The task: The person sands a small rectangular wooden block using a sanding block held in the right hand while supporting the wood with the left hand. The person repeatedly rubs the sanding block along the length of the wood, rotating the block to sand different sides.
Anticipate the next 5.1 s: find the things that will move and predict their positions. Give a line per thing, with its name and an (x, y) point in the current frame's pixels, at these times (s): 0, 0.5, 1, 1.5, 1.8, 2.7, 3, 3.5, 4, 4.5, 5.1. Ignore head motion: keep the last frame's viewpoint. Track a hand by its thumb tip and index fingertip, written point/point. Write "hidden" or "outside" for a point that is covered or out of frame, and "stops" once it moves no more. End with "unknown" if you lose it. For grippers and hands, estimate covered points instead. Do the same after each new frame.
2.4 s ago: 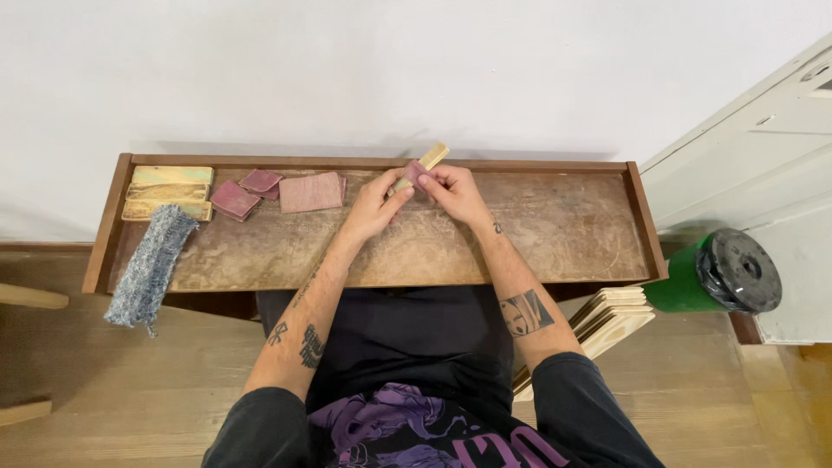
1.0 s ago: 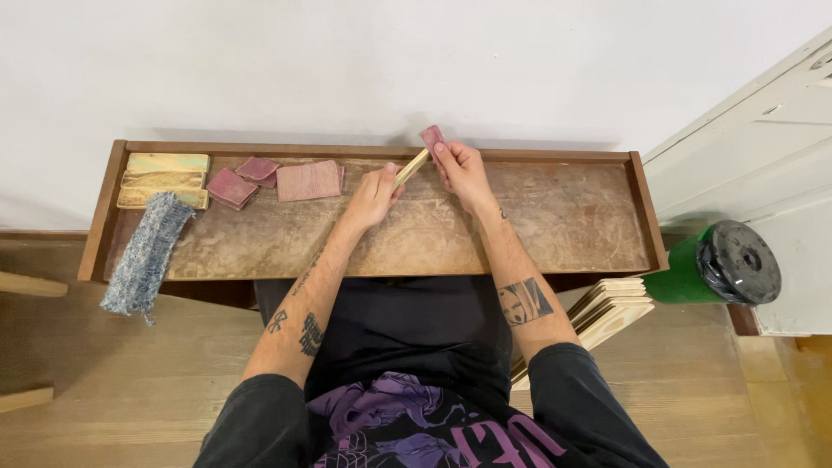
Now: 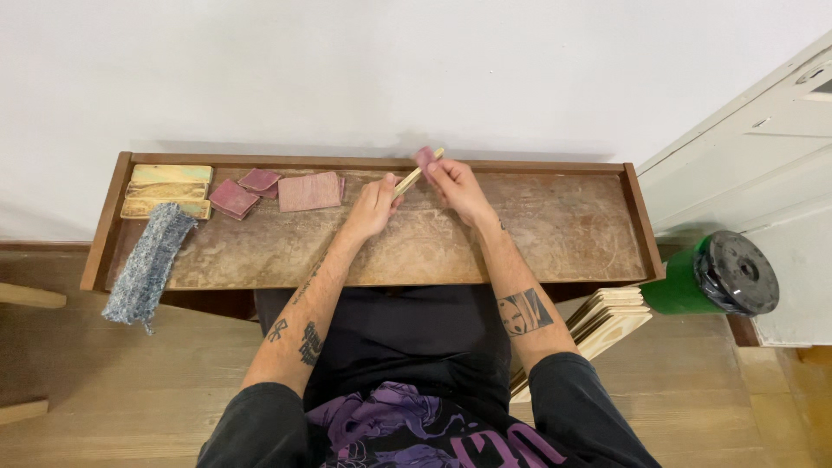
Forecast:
small folded purple sandpaper: (425, 160) (422, 155) (415, 171) (433, 151) (433, 147) (405, 180) (408, 177) (428, 154) (406, 184) (436, 148) (411, 172)
left hand: (392, 170)/(400, 207) (388, 167)/(396, 204) (389, 170)/(397, 206) (391, 168)/(398, 205) (391, 169)/(398, 206) (387, 173)/(397, 205) (388, 173)/(404, 194) (427, 219)/(408, 169) (425, 211)/(409, 173) stops
right hand: (428, 163)/(427, 178) (423, 164)/(425, 179) (423, 169)/(426, 185) (432, 159)/(429, 172) (432, 157)/(430, 171) (414, 176)/(415, 188) (417, 173)/(417, 184) (427, 164)/(424, 171) (415, 178)/(415, 186) (433, 158)/(430, 168) (416, 172)/(418, 185)

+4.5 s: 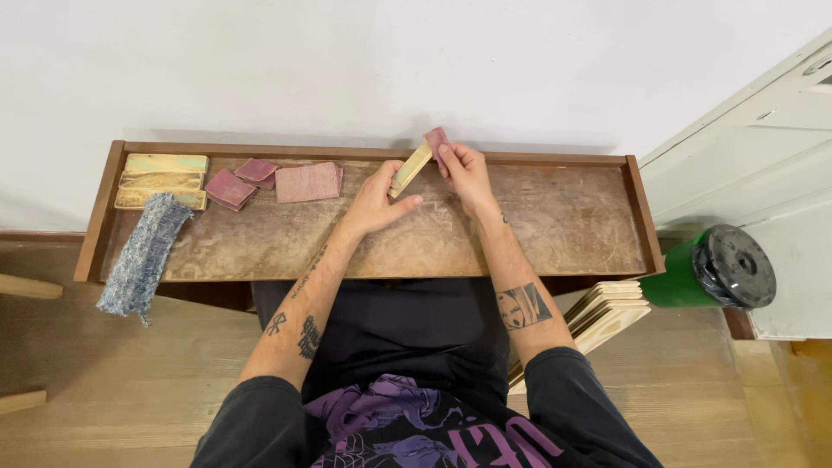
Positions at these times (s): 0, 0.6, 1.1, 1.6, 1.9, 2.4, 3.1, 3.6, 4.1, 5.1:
small folded purple sandpaper: (437, 140) (412, 165) (427, 143) (398, 162) (404, 151) (398, 155) (411, 145) (401, 162) (403, 179) (406, 162)
left hand: (424, 200)/(409, 168) (421, 201)/(409, 167) (382, 157)/(393, 173) (381, 155)/(397, 162) (374, 153)/(398, 162) (368, 152)/(395, 161) (373, 154)/(399, 162) (408, 183)/(408, 159) (416, 214)/(405, 174) (420, 203)/(408, 173)
right hand: (434, 150)/(430, 161) (416, 165)/(418, 178) (426, 153)/(425, 169) (405, 160)/(408, 171) (413, 155)/(412, 168) (405, 160)/(404, 171) (412, 153)/(411, 168) (410, 159)/(414, 171) (406, 178)/(410, 181) (411, 165)/(418, 173)

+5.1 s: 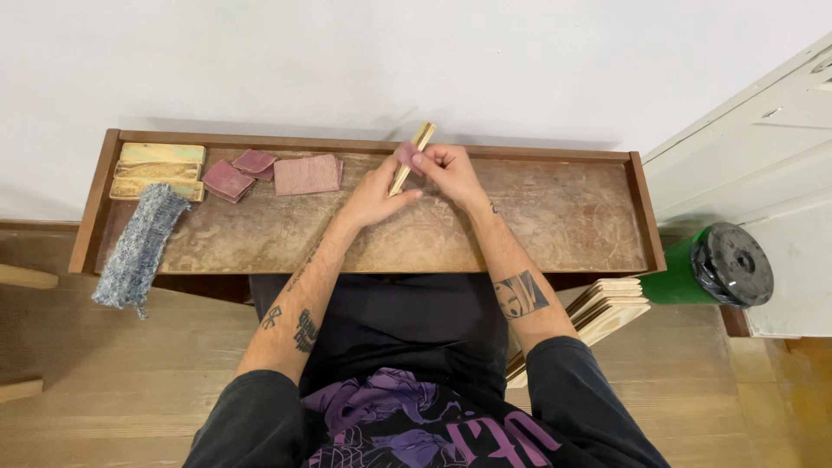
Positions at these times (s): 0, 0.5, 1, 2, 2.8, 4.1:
small folded purple sandpaper: (407, 155) (408, 154) (408, 154) (416, 143) (420, 150) (422, 139)

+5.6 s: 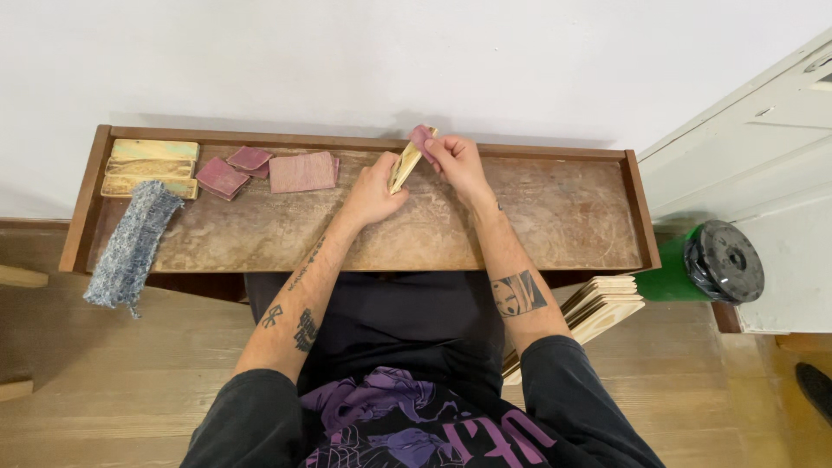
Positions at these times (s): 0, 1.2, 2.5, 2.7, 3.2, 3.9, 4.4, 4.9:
small folded purple sandpaper: (421, 138) (413, 153) (423, 139) (403, 174) (424, 142) (425, 137) (407, 166) (418, 145)
right hand: (421, 146)/(424, 159) (420, 151)/(423, 164) (424, 145)/(426, 159) (408, 170)/(416, 180) (423, 147)/(427, 162) (426, 145)/(430, 162) (416, 161)/(424, 175) (420, 154)/(427, 167)

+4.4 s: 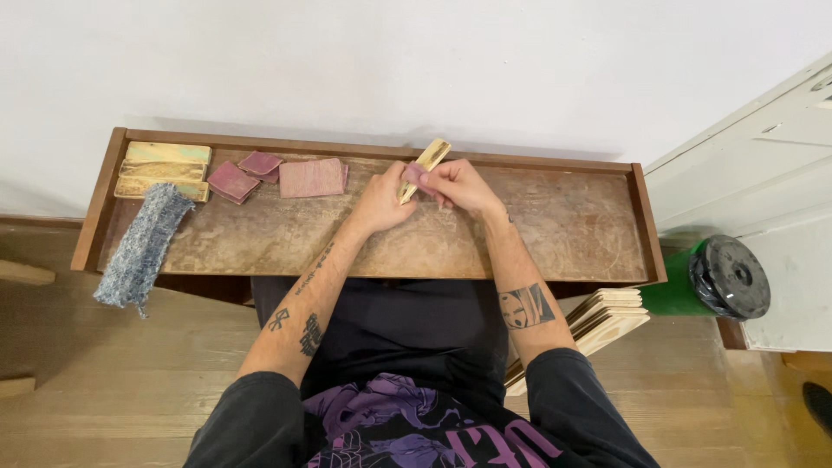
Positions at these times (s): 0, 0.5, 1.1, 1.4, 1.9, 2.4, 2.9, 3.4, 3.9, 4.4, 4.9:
small folded purple sandpaper: (415, 174) (426, 154) (415, 173) (417, 166) (431, 150) (411, 171) (426, 154) (413, 173) (433, 146) (412, 178) (437, 140)
right hand: (423, 169)/(431, 183) (428, 162)/(434, 175) (421, 170)/(429, 184) (425, 163)/(432, 179) (432, 155)/(434, 172) (416, 170)/(425, 184) (429, 159)/(435, 174) (418, 171)/(428, 184) (436, 151)/(438, 167) (416, 174)/(427, 187) (438, 148)/(441, 165)

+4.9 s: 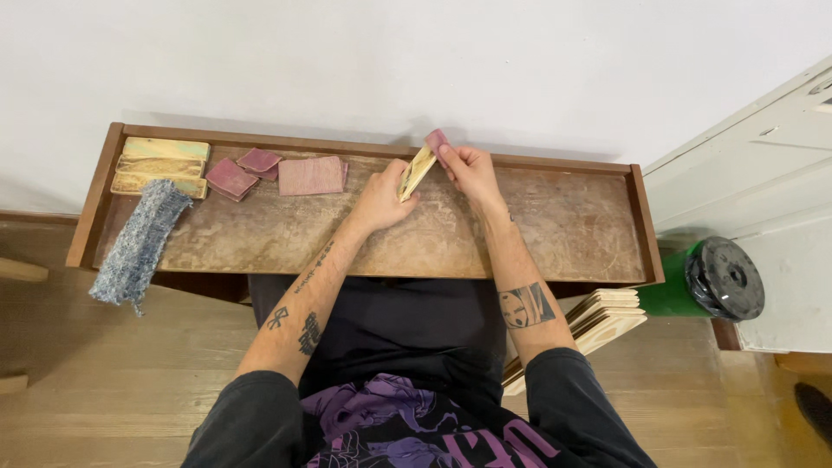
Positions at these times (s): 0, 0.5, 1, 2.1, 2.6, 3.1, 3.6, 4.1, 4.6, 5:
small pale wooden block: (420, 168) (420, 166) (420, 167) (420, 168) (416, 164) (384, 140) (419, 153) (425, 188) (425, 193) (436, 163)
small folded purple sandpaper: (437, 142) (409, 181) (434, 144) (410, 180) (412, 181) (405, 164) (378, 147) (422, 185) (425, 193) (414, 161)
left hand: (419, 198)/(411, 175) (419, 198)/(411, 174) (418, 197)/(410, 173) (422, 203)/(411, 175) (414, 193)/(411, 177) (394, 156)/(395, 164) (372, 154)/(376, 158) (421, 180)/(420, 179) (421, 186)/(416, 187) (413, 164)/(400, 170)
right hand: (438, 149)/(441, 167) (415, 174)/(425, 187) (436, 151)/(438, 166) (419, 174)/(420, 181) (413, 184)/(419, 184) (395, 183)/(399, 158) (450, 137)/(436, 130) (443, 140)/(425, 157) (437, 146)/(425, 161) (472, 133)/(451, 140)

